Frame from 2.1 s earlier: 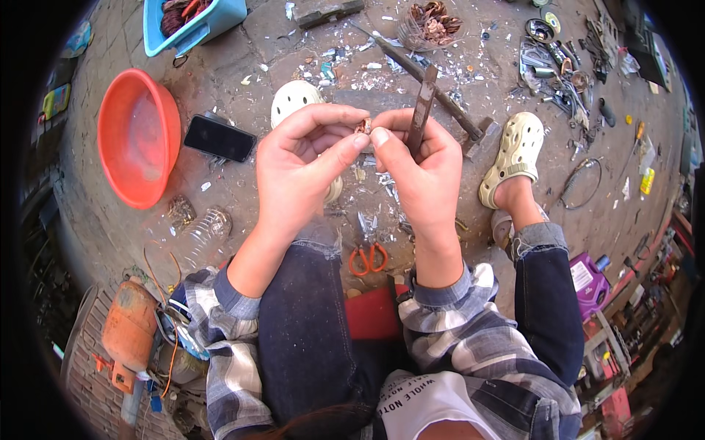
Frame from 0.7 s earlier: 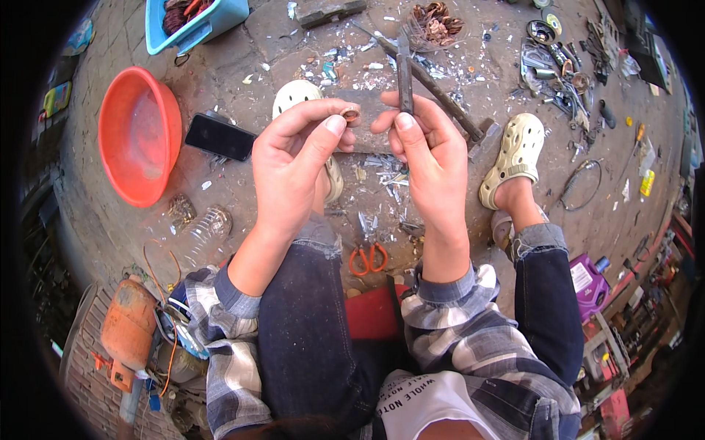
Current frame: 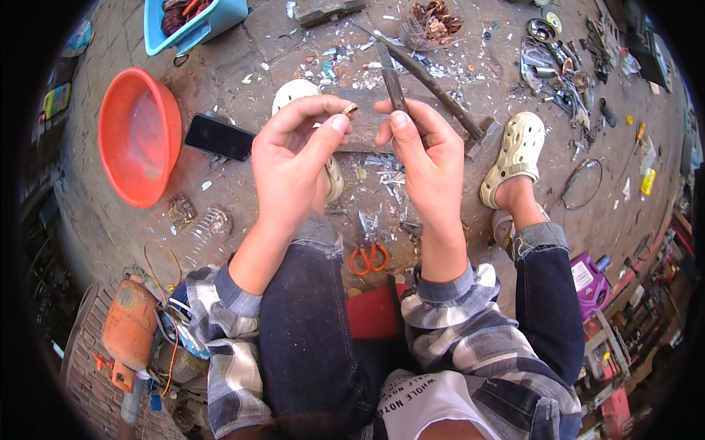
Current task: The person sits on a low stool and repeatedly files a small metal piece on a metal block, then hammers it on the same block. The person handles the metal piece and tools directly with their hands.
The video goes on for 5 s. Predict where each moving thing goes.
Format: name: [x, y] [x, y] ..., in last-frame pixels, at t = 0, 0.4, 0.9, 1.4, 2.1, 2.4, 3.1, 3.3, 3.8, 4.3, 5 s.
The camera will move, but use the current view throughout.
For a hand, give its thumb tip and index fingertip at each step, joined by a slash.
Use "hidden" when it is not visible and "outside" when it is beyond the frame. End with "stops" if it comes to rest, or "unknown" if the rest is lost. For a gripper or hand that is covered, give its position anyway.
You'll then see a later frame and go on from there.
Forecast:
small copper ring-shaped piece: [349, 110] [364, 127] [352, 126] [350, 128] [351, 128] [353, 123] [355, 140] stops
dark flat metal file: [393, 86] [370, 138] [356, 139] [355, 138] [355, 138] [356, 133] [358, 148] [357, 148] [358, 147] [358, 146] [388, 131]
left hand: [339, 121]/[343, 107] [359, 132]/[360, 125] [349, 130]/[349, 124] [346, 130]/[346, 124] [346, 130]/[346, 127] [349, 127]/[347, 125] [350, 143]/[348, 137] [348, 140]/[347, 134] [349, 141]/[348, 136] [349, 139]/[347, 136] [352, 145]/[351, 140]
right hand: [397, 114]/[379, 109] [374, 143]/[360, 154] [360, 142]/[345, 161] [360, 141]/[347, 163] [360, 143]/[353, 164] [363, 137]/[355, 159] [363, 152]/[358, 168] [363, 153]/[359, 168] [363, 152]/[360, 169] [363, 151]/[361, 169] [386, 136]/[369, 156]

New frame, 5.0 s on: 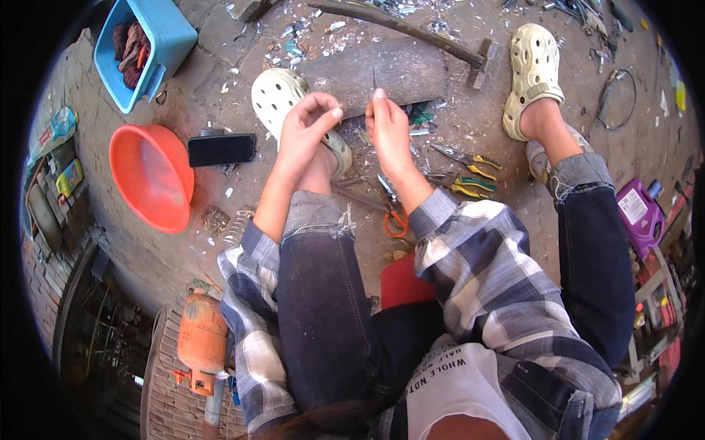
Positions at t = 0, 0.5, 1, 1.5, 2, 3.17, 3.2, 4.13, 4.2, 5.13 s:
small copper ring-shaped piece: [342, 108] [320, 119] [310, 123] [308, 113] [331, 103] [352, 112] stops
dark flat metal file: [376, 86] [371, 103] [336, 118] [353, 115] [363, 120] stops
left hand: [339, 113]/[337, 109] [316, 118]/[314, 117] [287, 121]/[290, 126] [300, 111]/[302, 111] [333, 109]/[328, 103] [349, 117]/[345, 115] stops
right hand: [374, 92]/[365, 117] [355, 107]/[357, 125] [320, 118]/[323, 133] [356, 118]/[353, 132] [370, 120]/[371, 127] [365, 126]/[364, 137] [365, 126]/[364, 137] [366, 126]/[368, 135] stops

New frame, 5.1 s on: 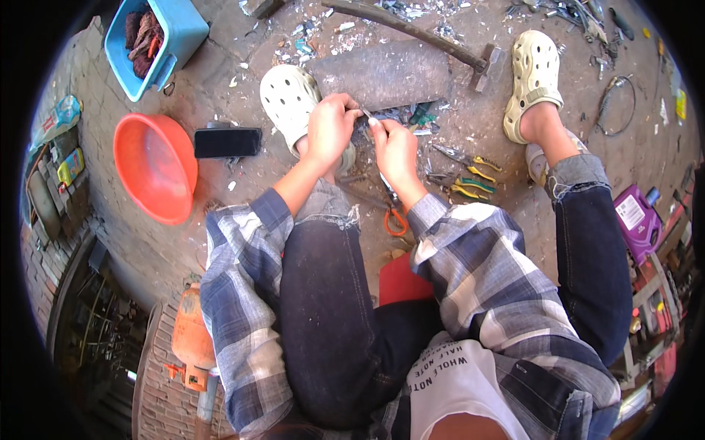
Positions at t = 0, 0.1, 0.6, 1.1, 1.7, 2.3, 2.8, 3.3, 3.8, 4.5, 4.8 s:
right hand: [374, 121]/[377, 131] [375, 120]/[377, 131] [377, 124]/[378, 133] [376, 126]/[379, 136] [374, 120]/[379, 131] [380, 118]/[379, 130] [377, 116]/[374, 131] [371, 117]/[366, 135] [368, 121]/[365, 137] stops

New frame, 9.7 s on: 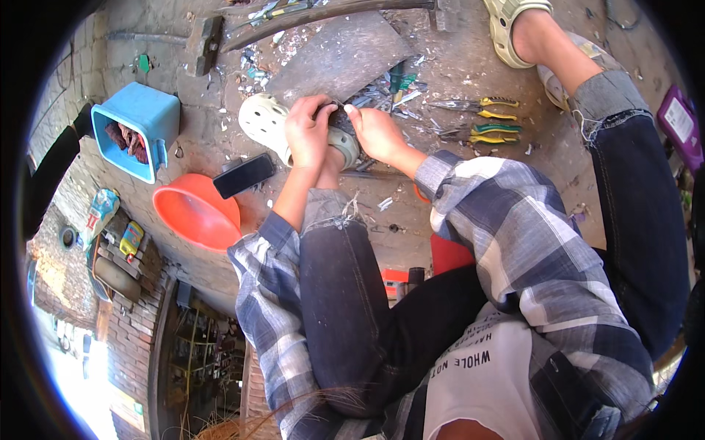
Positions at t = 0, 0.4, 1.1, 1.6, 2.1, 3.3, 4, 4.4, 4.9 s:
small copper ring-shaped piece: [334, 103] [332, 99] [272, 141] [278, 141] [281, 140] [270, 137] [333, 107] stops
dark flat metal file: [342, 106] [347, 101] [308, 117] [308, 108] [313, 108] [304, 110] [346, 105] [339, 110] [342, 110]
left hand: [331, 107]/[328, 101] [332, 107]/[324, 99] [279, 151]/[263, 137] [282, 153]/[266, 138] [284, 152]/[273, 139] [271, 145]/[269, 128] [330, 109]/[326, 105] [329, 113]/[324, 112] [331, 110]/[324, 112]
right hand: [348, 107]/[359, 127] [354, 100]/[358, 124] [283, 148]/[283, 140] [284, 147]/[285, 140] [284, 143]/[286, 139] [283, 137]/[285, 137] [352, 105]/[357, 128] [345, 112]/[355, 129] [349, 111]/[365, 129]

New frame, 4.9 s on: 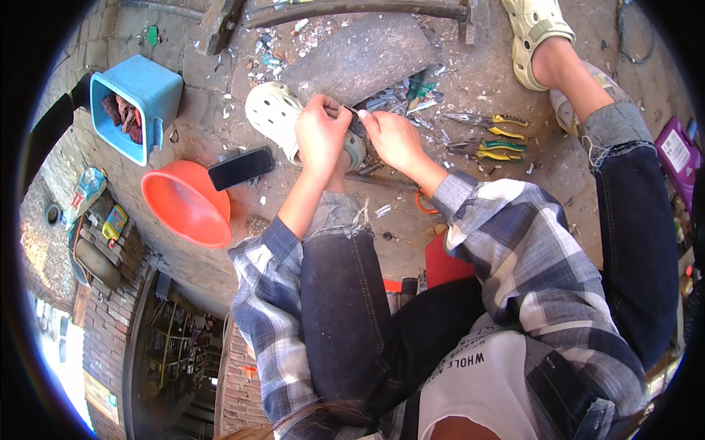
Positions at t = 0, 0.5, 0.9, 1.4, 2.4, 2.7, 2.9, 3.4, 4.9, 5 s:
small copper ring-shaped piece: [342, 108] [342, 107] [342, 107] [342, 108] [343, 107] [344, 107] [343, 107] [344, 106] [330, 106] [325, 107]
dark flat metal file: [354, 110] [352, 111] [352, 110] [351, 111] [355, 112] [355, 112] [355, 112] [355, 111] [365, 95] [362, 99]
left hand: [343, 109]/[336, 110] [343, 110]/[334, 112] [343, 109]/[333, 112] [343, 109]/[335, 112] [342, 110]/[335, 112] [343, 110]/[336, 111] [342, 110]/[335, 112] [343, 110]/[336, 112] [328, 106]/[325, 106] [323, 109]/[317, 108]
right hand: [362, 113]/[374, 132] [361, 114]/[373, 133] [361, 115]/[373, 132] [357, 115]/[371, 132] [363, 114]/[368, 135] [364, 114]/[370, 135] [362, 115]/[370, 136] [362, 114]/[370, 136] [353, 104]/[355, 114] [340, 111]/[342, 111]

